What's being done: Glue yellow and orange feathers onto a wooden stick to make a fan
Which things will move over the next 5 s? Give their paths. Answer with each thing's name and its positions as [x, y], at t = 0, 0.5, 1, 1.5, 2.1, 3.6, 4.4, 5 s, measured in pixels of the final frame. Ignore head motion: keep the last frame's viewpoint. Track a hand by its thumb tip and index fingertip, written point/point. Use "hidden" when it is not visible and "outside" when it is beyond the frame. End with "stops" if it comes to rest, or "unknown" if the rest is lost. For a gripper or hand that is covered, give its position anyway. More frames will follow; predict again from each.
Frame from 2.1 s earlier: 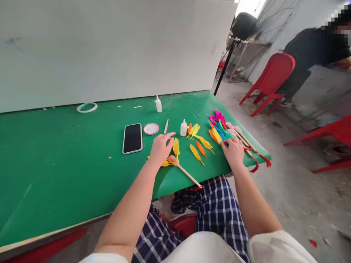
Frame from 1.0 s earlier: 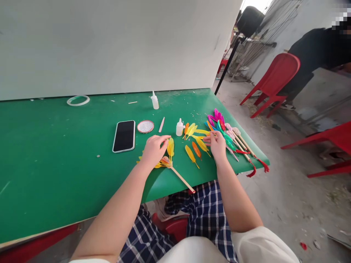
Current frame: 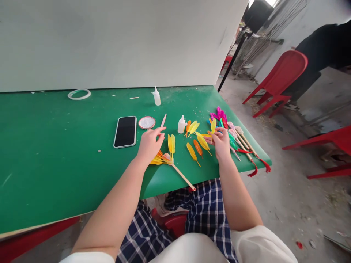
yellow feather: [213, 126] [213, 126] [212, 126] [206, 128] [208, 128] hidden hidden hidden
right hand: [211, 134]/[215, 130] [208, 134]/[211, 130] [209, 135]/[210, 131] [207, 135]/[206, 134] [211, 136]/[209, 134] [233, 139]/[232, 138] [216, 145]/[216, 148] [201, 130]/[204, 134]

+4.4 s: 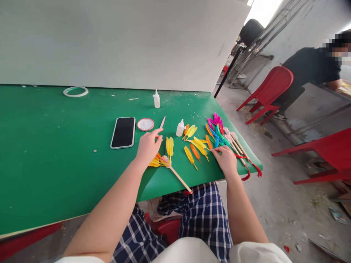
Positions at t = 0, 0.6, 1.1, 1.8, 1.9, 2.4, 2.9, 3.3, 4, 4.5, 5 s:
orange feather: [186, 130] [186, 130] [186, 130] [188, 127] [191, 124] [163, 130] [148, 127] [154, 131] [171, 147] stops
white glue bottle with yellow label: [180, 129] [180, 129] [180, 129] [180, 129] [180, 129] [180, 129] [181, 129] [181, 124] [193, 122] [192, 124] [188, 125]
left hand: [161, 136]/[164, 129] [161, 136]/[164, 130] [161, 136]/[164, 130] [161, 136]/[163, 130] [161, 136]/[163, 130] [168, 134]/[170, 133] [155, 127]/[155, 129] [160, 131]/[160, 130] [170, 147]/[178, 144] stops
right hand: [212, 149]/[213, 152] [199, 135]/[201, 138] [187, 138]/[188, 140] [190, 136]/[190, 138] [193, 134]/[192, 136] [168, 145]/[171, 147] [178, 130]/[180, 118] [175, 126]/[176, 125] [195, 111]/[194, 117] [182, 119]/[188, 119] [178, 123]/[178, 124]

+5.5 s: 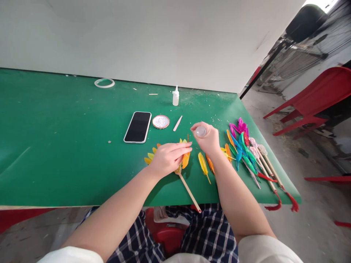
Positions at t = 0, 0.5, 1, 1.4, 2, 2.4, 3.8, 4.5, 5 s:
orange feather: [186, 157] [185, 155] [184, 154] [185, 154] [196, 170] [227, 214] hidden [191, 155] [192, 160]
white glue bottle with yellow label: [201, 132] [197, 130] [199, 131] [199, 129] [195, 132] [192, 133] [193, 133] [210, 129] [211, 130]
left hand: [184, 152]/[192, 151] [183, 151]/[191, 148] [181, 150]/[190, 147] [181, 149]/[190, 147] [194, 166]/[208, 157] [175, 188]/[202, 174] unknown
right hand: [195, 132]/[191, 130] [191, 132]/[191, 117] [188, 132]/[195, 127] [185, 133]/[192, 135] [183, 134]/[192, 136] [180, 137]/[189, 139] [180, 137]/[189, 139] [227, 115]/[206, 124] [228, 115]/[210, 126]

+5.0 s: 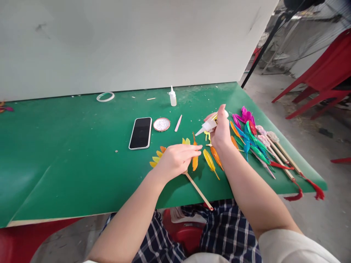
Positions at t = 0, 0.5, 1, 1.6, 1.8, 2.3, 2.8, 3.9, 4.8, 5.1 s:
right hand: [225, 106]/[209, 121] [222, 106]/[207, 121] [221, 107]/[205, 121] [222, 107]/[206, 118] [225, 107]/[207, 117] [218, 108]/[205, 121] [217, 108]/[207, 120] [229, 105]/[211, 119] stops

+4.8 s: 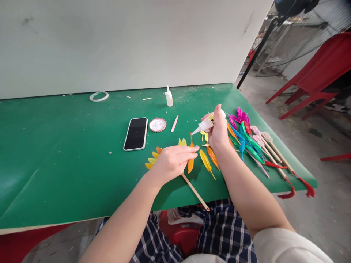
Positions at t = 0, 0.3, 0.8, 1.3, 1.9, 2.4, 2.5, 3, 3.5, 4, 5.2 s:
orange feather: [191, 159] [191, 159] [191, 159] [190, 159] [190, 159] [190, 159] [190, 159] [187, 158] [150, 128] [143, 125] [168, 142]
white glue bottle with yellow label: [208, 123] [209, 122] [209, 122] [208, 126] [209, 123] [206, 126] [207, 124] [210, 114] [192, 128] [195, 120] [192, 128]
left hand: [188, 155]/[198, 158] [188, 155]/[198, 158] [187, 155]/[199, 158] [187, 155]/[199, 158] [188, 155]/[198, 158] [188, 155]/[198, 157] [188, 155]/[198, 158] [185, 154]/[195, 154] [155, 127]/[159, 125] [146, 123]/[146, 120] [169, 142]/[169, 129]
right hand: [222, 107]/[204, 120] [222, 106]/[206, 118] [220, 106]/[205, 119] [218, 108]/[203, 122] [222, 106]/[205, 119] [214, 108]/[199, 118] [216, 108]/[201, 118] [212, 108]/[209, 111] [192, 120]/[192, 127] [200, 119]/[196, 118] [193, 155]/[191, 151]

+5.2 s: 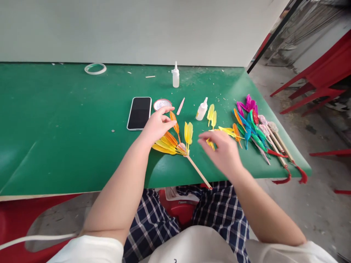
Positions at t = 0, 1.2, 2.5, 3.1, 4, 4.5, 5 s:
orange feather: [174, 123] [164, 127] [181, 131] stops
left hand: [176, 123]/[176, 110] [170, 133]/[164, 135] [184, 130]/[185, 131] [184, 131]/[186, 132] [182, 129]/[183, 112] stops
right hand: [203, 137]/[200, 133] [186, 156]/[182, 147] [190, 155]/[189, 151] [188, 156]/[184, 149] [187, 158]/[182, 148] stops

